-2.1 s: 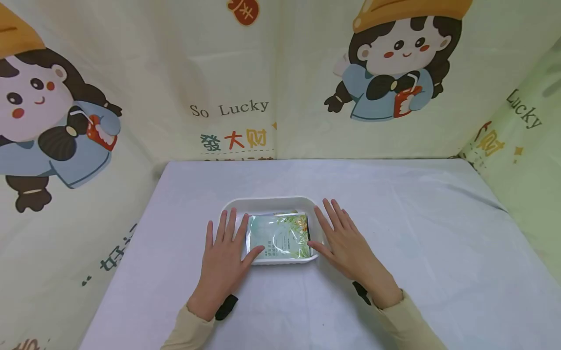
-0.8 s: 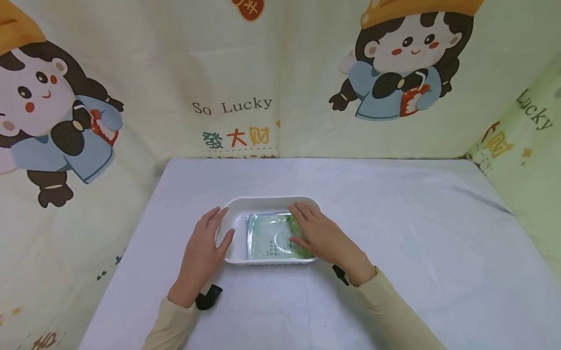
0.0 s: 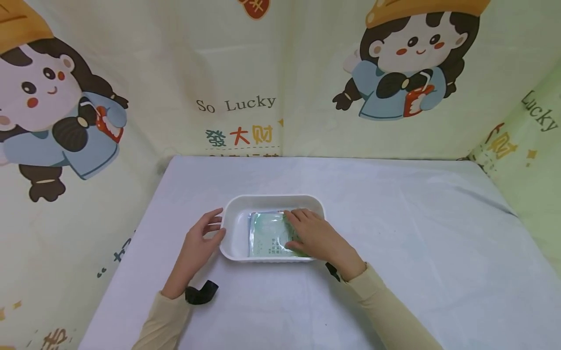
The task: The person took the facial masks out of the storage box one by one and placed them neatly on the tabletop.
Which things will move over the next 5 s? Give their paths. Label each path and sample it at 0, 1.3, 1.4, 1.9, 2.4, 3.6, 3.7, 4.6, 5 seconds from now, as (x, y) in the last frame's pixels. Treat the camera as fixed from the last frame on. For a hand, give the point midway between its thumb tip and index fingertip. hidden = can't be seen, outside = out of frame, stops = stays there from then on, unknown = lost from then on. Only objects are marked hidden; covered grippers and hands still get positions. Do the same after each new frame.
green facial mask packet: (280, 234) (279, 235) (280, 235) (281, 236) (282, 235) (292, 223) (294, 222) (312, 208) (327, 208)
right hand: (284, 232) (283, 233) (285, 232) (287, 227) (288, 220) (302, 209) (303, 207) (325, 192) (341, 191)

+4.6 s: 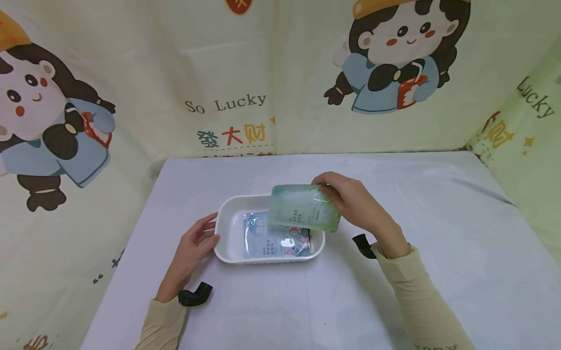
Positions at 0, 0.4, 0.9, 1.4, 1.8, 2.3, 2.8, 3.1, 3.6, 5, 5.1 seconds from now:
green facial mask packet: (304, 207) (320, 206) (337, 201) (351, 198) (356, 198) (353, 207) (346, 204) (342, 203) (339, 205) (348, 210) (348, 210)
right hand: (317, 190) (334, 188) (352, 183) (367, 181) (372, 181) (363, 188) (357, 187) (352, 189) (349, 190) (311, 201) (306, 204)

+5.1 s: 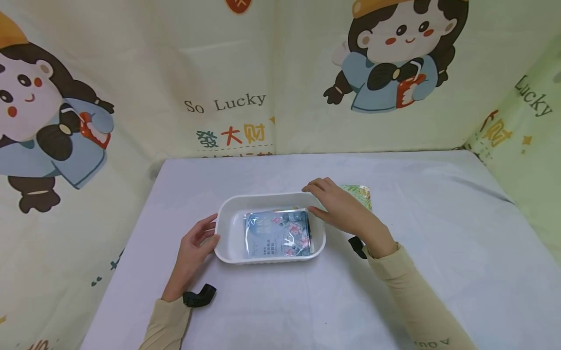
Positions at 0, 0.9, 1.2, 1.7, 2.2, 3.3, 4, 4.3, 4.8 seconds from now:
blue floral facial mask packet: (277, 233) (277, 233) (277, 234) (277, 235) (277, 235) (278, 234) (292, 214) (306, 205) (331, 197)
right hand: (306, 203) (280, 230) (280, 233) (278, 231) (278, 232) (282, 220) (302, 200) (318, 191) (345, 183)

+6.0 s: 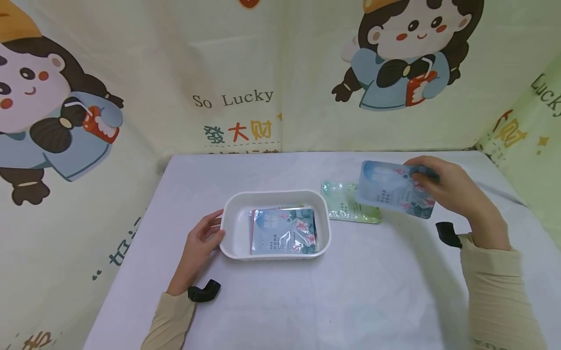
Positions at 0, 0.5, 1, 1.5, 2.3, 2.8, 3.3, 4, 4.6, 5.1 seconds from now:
blue floral facial mask packet: (396, 189) (405, 186) (406, 181) (402, 195) (402, 202) stops
right hand: (414, 173) (422, 180) (425, 183) (420, 189) (420, 181) (410, 178) (388, 173) (356, 181) (328, 192) (312, 200)

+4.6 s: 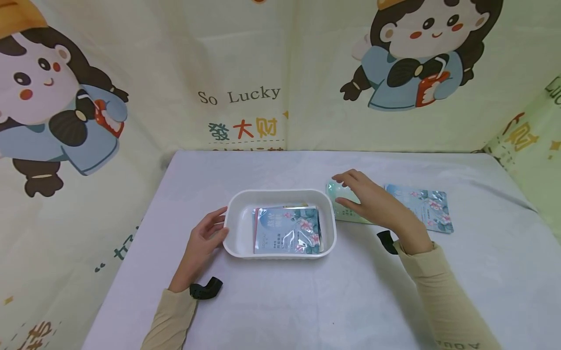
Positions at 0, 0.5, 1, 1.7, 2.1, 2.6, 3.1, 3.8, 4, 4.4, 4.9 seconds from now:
right hand: (336, 194) (319, 202) (307, 210) (295, 218) (289, 227) (290, 229) (290, 226) (294, 221) (293, 220) (292, 220) (295, 216)

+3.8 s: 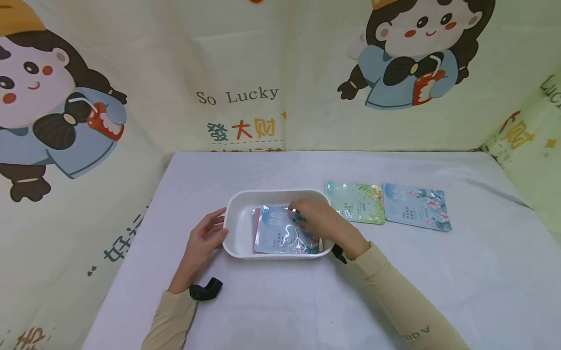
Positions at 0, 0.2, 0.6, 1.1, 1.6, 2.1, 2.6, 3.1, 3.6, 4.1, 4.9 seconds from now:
blue floral facial mask packet: (287, 230) (287, 231) (286, 230) (286, 227) (289, 216) (300, 208) (310, 202) (328, 200) (347, 201) (360, 203) (382, 213)
right hand: (292, 220) (292, 218) (290, 218) (293, 214) (299, 204) (311, 197) (325, 189) (344, 187) (362, 186) (377, 190) (397, 199)

